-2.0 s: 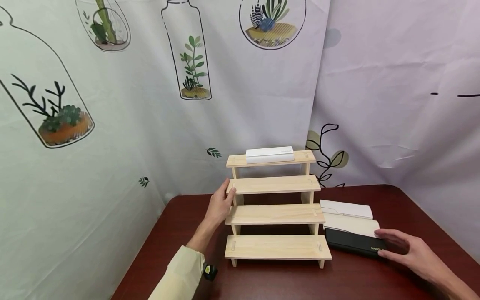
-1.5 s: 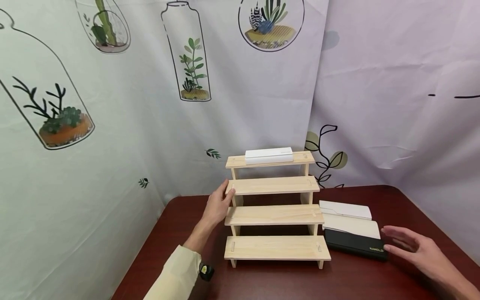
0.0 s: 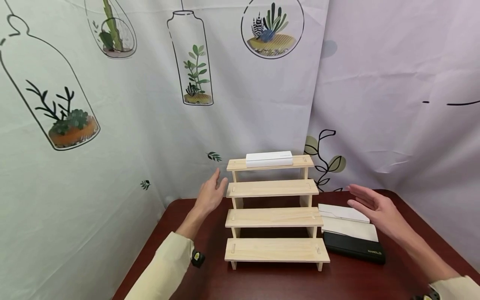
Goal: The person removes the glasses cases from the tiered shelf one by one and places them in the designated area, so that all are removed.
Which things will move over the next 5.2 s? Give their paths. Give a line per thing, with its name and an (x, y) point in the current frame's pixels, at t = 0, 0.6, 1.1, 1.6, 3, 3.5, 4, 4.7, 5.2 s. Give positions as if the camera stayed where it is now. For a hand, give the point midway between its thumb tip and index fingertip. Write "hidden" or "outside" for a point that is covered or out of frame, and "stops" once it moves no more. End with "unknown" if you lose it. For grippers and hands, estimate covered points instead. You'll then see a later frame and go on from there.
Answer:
left hand: (218, 174) (225, 166) (227, 161) stops
right hand: (349, 195) (322, 178) (311, 164) (305, 158) (286, 155) (284, 156) (283, 158) (283, 159) (286, 161)

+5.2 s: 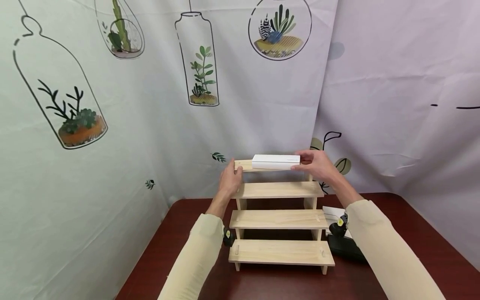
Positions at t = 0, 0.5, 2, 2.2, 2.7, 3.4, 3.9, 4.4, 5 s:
white glasses case: (276, 162) (278, 163) (287, 172) (291, 173) (301, 178) (330, 191) (359, 218) (371, 248) (373, 268)
right hand: (291, 163) (294, 164) (305, 172) (309, 174) (319, 180) (351, 195) (384, 224) (398, 253) (400, 272)

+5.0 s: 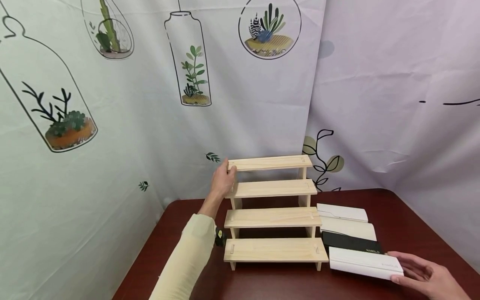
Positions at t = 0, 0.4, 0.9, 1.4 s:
right hand: (391, 267) (387, 271) (384, 276) (386, 281)

